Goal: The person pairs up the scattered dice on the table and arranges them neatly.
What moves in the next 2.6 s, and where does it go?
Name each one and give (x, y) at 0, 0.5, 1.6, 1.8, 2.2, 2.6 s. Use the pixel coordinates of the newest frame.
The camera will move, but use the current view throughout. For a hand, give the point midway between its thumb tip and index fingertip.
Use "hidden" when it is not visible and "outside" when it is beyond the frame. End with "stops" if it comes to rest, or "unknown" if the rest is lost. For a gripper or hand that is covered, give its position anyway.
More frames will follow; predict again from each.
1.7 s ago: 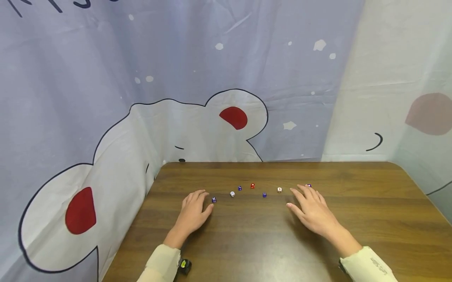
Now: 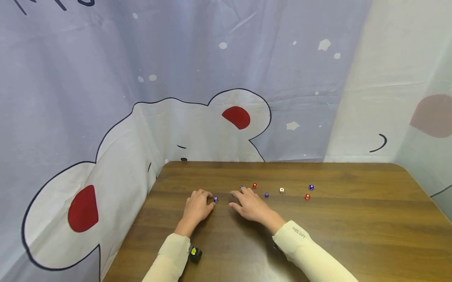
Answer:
blue die: (215, 200) (216, 199) (221, 207) (222, 209) (226, 212) (230, 216)
left hand: (212, 199) (213, 200) (218, 208) (219, 209) (223, 213) (228, 216)
right hand: (227, 197) (222, 198) (221, 207) (222, 208) (225, 212) (230, 216)

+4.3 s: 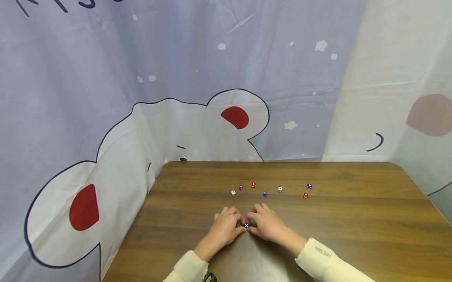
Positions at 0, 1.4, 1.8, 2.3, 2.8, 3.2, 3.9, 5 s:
blue die: (246, 226) (255, 233) stops
left hand: (242, 226) (251, 233) unknown
right hand: (245, 225) (254, 231) (254, 231) (258, 228) (271, 211) (285, 198) (305, 184) (305, 186)

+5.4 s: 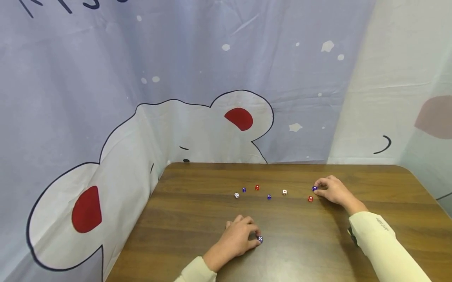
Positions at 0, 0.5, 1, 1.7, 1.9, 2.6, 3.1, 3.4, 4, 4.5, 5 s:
blue die: (260, 239) (260, 239) (260, 240) (260, 241) (259, 242) (260, 243) (260, 244) (260, 245) (262, 248) (263, 250) (264, 253)
blue die: (314, 189) (315, 190) (321, 196) (323, 205) (322, 209) (317, 217) (314, 223) (310, 227) (303, 236) (296, 242) (291, 247)
left hand: (257, 238) (257, 239) (257, 240) (257, 241) (257, 242) (257, 242) (257, 243) (257, 245) (259, 247) (260, 250) (261, 252)
right hand: (311, 190) (312, 191) (317, 197) (319, 206) (318, 209) (313, 218) (309, 223) (306, 228) (298, 236) (292, 241) (287, 247)

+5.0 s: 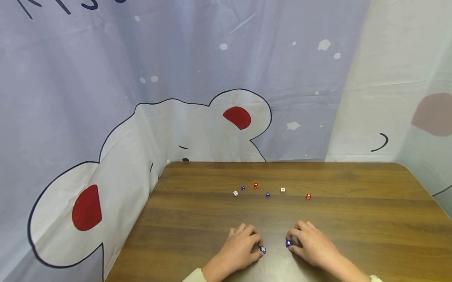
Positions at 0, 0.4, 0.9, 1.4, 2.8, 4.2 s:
blue die: (289, 244) (284, 248) (279, 253) (274, 256) stops
left hand: (259, 249) (260, 251) (261, 254) (262, 255) (260, 254) (233, 192)
right hand: (285, 244) (281, 248) (276, 252) (271, 255) stops

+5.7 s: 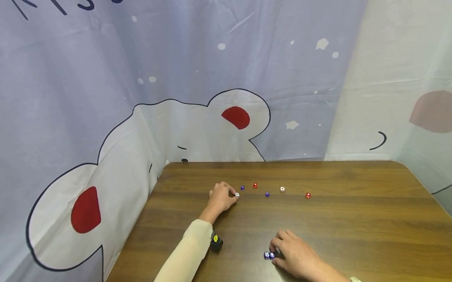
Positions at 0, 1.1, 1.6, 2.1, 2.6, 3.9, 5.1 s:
white die: (237, 195) (241, 203) (243, 207) (245, 211) (247, 217) (254, 231) (259, 237)
left hand: (234, 196) (238, 204) (240, 208) (242, 212) (244, 219) (250, 232) (255, 238)
right hand: (270, 256) (269, 255) (270, 255) (270, 255) (270, 255) (271, 255) (278, 218)

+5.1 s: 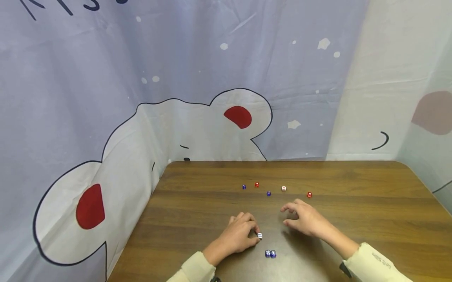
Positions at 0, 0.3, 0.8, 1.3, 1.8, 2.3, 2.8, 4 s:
white die: (284, 188) (284, 188) (284, 188) (283, 189) (283, 188) (282, 192) (282, 199) (281, 216)
right hand: (279, 217) (281, 204) (281, 191) (281, 189) (280, 190) (280, 194) (279, 201) (279, 218)

